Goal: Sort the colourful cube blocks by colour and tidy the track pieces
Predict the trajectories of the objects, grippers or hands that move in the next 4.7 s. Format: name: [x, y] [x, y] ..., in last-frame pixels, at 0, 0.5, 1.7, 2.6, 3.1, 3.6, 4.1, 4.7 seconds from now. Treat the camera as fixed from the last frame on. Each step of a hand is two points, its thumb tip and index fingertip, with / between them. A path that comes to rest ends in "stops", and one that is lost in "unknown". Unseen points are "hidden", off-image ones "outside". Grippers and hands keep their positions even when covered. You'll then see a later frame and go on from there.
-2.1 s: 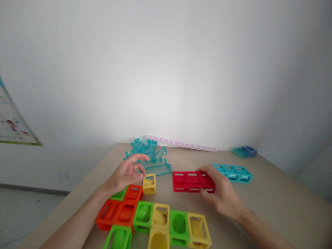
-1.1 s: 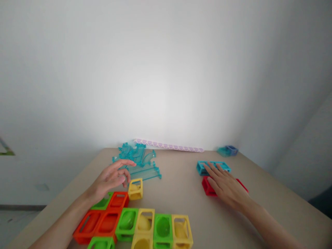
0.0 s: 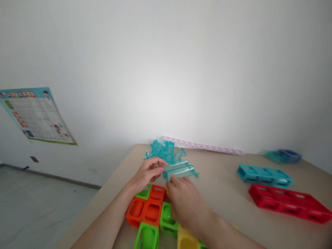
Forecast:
orange cube block: [157, 194] [157, 194] [155, 194] [162, 180] [157, 168] [157, 169] [157, 169] [159, 167]
orange cube block: [153, 212] [153, 212] [153, 212] [153, 212] [152, 214] [149, 205] [173, 170] [173, 169]
left hand: [164, 169]/[167, 166] [161, 165]/[163, 164] [159, 170]/[165, 172] [168, 176]/[170, 176] [154, 153]/[158, 162] [155, 154]/[159, 164] [156, 154]/[159, 165] [169, 179]/[159, 162]
right hand: [174, 198]/[168, 193] [157, 203]/[161, 196] [154, 199]/[163, 198] [160, 192]/[164, 175] [143, 233]/[156, 215] [151, 227]/[151, 210] [170, 172]/[175, 170] [171, 171]/[174, 161]

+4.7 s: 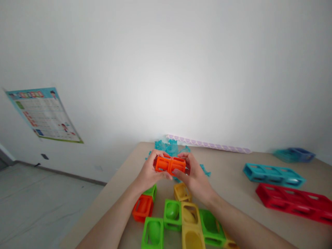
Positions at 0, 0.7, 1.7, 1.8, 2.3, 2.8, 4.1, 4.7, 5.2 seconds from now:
orange cube block: [163, 165] [162, 164] [160, 163] [158, 160] [166, 169] [165, 170] [160, 162] [151, 156] [155, 159]
orange cube block: [178, 167] [177, 163] [176, 163] [172, 160] [179, 172] [178, 173] [174, 161] [166, 153] [169, 163]
orange cube block: [143, 208] [143, 208] [143, 208] [143, 208] [143, 208] [143, 208] [140, 238] [170, 181] [183, 164]
green cube block: [153, 233] [153, 233] [153, 233] [153, 233] [153, 233] [157, 230] [158, 203] [158, 209] [158, 209]
green cube block: [173, 214] [173, 214] [173, 214] [173, 214] hidden hidden [180, 214] [179, 219] [179, 219]
left hand: [174, 176]/[164, 159] [172, 175]/[160, 160] [170, 173]/[164, 158] [169, 166]/[162, 156] [173, 178]/[169, 167] [172, 179]/[168, 168] [168, 169]/[163, 158] [161, 158]/[155, 152] [164, 167]/[159, 150]
right hand: [175, 169]/[179, 159] [180, 169]/[177, 151] [180, 169]/[177, 153] [181, 170]/[174, 156] [151, 245]/[154, 215] [169, 234]/[154, 220] [142, 235]/[146, 232] [177, 179]/[175, 183] [184, 165]/[181, 161]

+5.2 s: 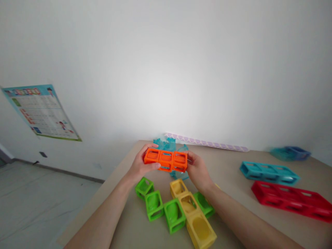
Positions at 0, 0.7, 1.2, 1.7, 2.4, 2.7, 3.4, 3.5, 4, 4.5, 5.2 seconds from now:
red three-cube block row: [292, 200] [292, 200] [292, 200] [292, 200] [292, 200] [292, 200] [292, 200] [292, 200] [292, 200] [292, 200] [282, 197]
orange cube block: [152, 157] [152, 155] [154, 157] [154, 158] [154, 160] [151, 158] [151, 158] [152, 157] [178, 160] [289, 235] [293, 233]
orange cube block: [166, 160] [165, 156] [168, 158] [168, 159] [167, 161] [165, 162] [165, 163] [166, 162] [199, 167] outside [330, 247]
orange cube block: [180, 162] [179, 157] [182, 159] [182, 160] [181, 163] [179, 165] [179, 168] [180, 168] [217, 174] outside outside
left hand: [161, 165]/[156, 148] [163, 164]/[157, 149] [165, 168]/[159, 151] [165, 167]/[158, 151] [161, 164]/[159, 155] [159, 160]/[157, 153] [159, 160]/[157, 151] [160, 160]/[158, 150] [145, 156]/[159, 148] [144, 156]/[158, 149] [142, 154]/[156, 148]
right hand: [181, 163]/[178, 158] [185, 163]/[178, 148] [177, 165]/[180, 152] [178, 165]/[179, 153] [175, 166]/[176, 156] [171, 172]/[175, 157] [171, 172]/[171, 159] [172, 171]/[170, 158] [210, 178]/[200, 162] outside/[313, 226] [272, 184]/[263, 169]

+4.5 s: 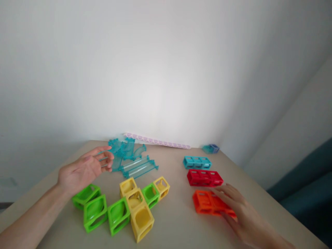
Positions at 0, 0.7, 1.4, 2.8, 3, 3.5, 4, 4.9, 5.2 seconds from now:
orange cube block: [203, 202] [204, 200] [201, 196] [198, 192] stops
orange cube block: [217, 203] [218, 201] [214, 198] [212, 193] stops
orange cube block: [231, 206] [230, 206] [226, 203] [224, 193] stops
green cube block: [150, 195] [150, 195] [150, 195] [150, 195] [150, 195] [150, 195] [150, 195] [150, 195] [142, 194]
yellow cube block: [161, 187] [161, 187] [161, 187] [161, 187] [161, 187] [161, 187] [161, 187] [156, 189] [154, 189]
yellow cube block: [128, 187] [128, 187] [128, 187] [128, 187] [128, 187] [128, 187] [128, 187] [123, 180] [123, 182]
left hand: [89, 158]/[110, 149] [86, 156]/[107, 148] [91, 157]/[110, 148] [89, 158]/[108, 149] [89, 157]/[107, 149] [89, 156]/[106, 148] [89, 156]/[106, 148] [122, 186]/[129, 175] [122, 194]/[131, 180]
right hand: [223, 209]/[211, 192] [198, 170]/[195, 160] [198, 167]/[197, 157] [175, 229]/[175, 236] [142, 212]/[136, 208] [191, 180]/[190, 166] [204, 182]/[200, 170] [157, 187]/[151, 178] [149, 196]/[144, 182]

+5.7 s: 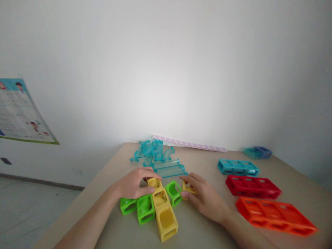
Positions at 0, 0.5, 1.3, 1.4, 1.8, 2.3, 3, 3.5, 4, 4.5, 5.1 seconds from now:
green cube block: [128, 205] [128, 205] [128, 205] [128, 205] [128, 205] [128, 205] [128, 205] [128, 205] [128, 205] [128, 200] [131, 193]
green cube block: [146, 209] [146, 209] [146, 209] [146, 209] [146, 209] [146, 209] [146, 209] [146, 209] [146, 214] [143, 203] [144, 188]
green cube block: [174, 193] [174, 198] [167, 185] [167, 180] [163, 178] [130, 159] [131, 174] [117, 171] stops
yellow cube block: [188, 187] [186, 194] [177, 192] [177, 189] [174, 183] [178, 181] [178, 184] [178, 186] [177, 183] [177, 183] [174, 197]
yellow cube block: [168, 223] [168, 223] [168, 223] [168, 223] [168, 223] [168, 223] [168, 223] [168, 223] [166, 229] [167, 227] [168, 223]
left hand: [156, 191]/[163, 180] [156, 192]/[163, 180] [157, 195]/[164, 171] [158, 196]/[165, 169] [159, 188]/[164, 166] [131, 157]/[131, 153] [131, 162]/[129, 167] [157, 192]/[162, 179] [152, 209]/[157, 187] [145, 192]/[150, 191] [143, 180]/[151, 184]
right hand: [184, 191]/[179, 180] [178, 206]/[177, 193] [179, 192]/[172, 170] [179, 189]/[174, 166] [177, 184]/[173, 163] [183, 186]/[174, 161] [184, 189]/[174, 169] [182, 192]/[171, 172] [169, 225]/[153, 197] [175, 218]/[160, 193] [169, 212]/[159, 187]

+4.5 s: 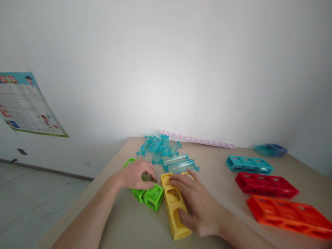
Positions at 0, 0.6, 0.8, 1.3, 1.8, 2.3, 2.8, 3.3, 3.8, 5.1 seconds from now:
green cube block: [139, 193] [141, 186] hidden hidden hidden [143, 173] stops
green cube block: [154, 197] [154, 182] [151, 177] stops
yellow cube block: [187, 178] [184, 192] [187, 190] [192, 220] [203, 234] [205, 186] [197, 176] [199, 176] [198, 169] [193, 182]
yellow cube block: [168, 181] [168, 179] [164, 175] [162, 178] [165, 176] [170, 191] [162, 195] [161, 196] [185, 216] [178, 201]
yellow cube block: [173, 196] [172, 194] [166, 189] [161, 189] [168, 190] [177, 196] [167, 179] [168, 180] [185, 192] [177, 181]
yellow cube block: [179, 221] [178, 217] [168, 211] [158, 210] [172, 211] [189, 207] [169, 161] [174, 162] [184, 173] [176, 164]
left hand: [153, 185]/[158, 185] [151, 173]/[159, 178] [147, 170]/[162, 169] [154, 181]/[171, 173] [159, 186]/[169, 171] [183, 217]/[188, 188] [166, 173]/[171, 165] [168, 166]/[172, 165] [189, 173]/[190, 171] [172, 156]/[175, 162]
right hand: [184, 213]/[169, 188] [179, 206]/[168, 182] [186, 194]/[175, 176] [199, 226]/[179, 210] [208, 241]/[191, 236] [207, 188]/[195, 176] [197, 173]/[192, 166] [201, 179]/[192, 168] [199, 165]/[191, 159] [192, 181]/[188, 169]

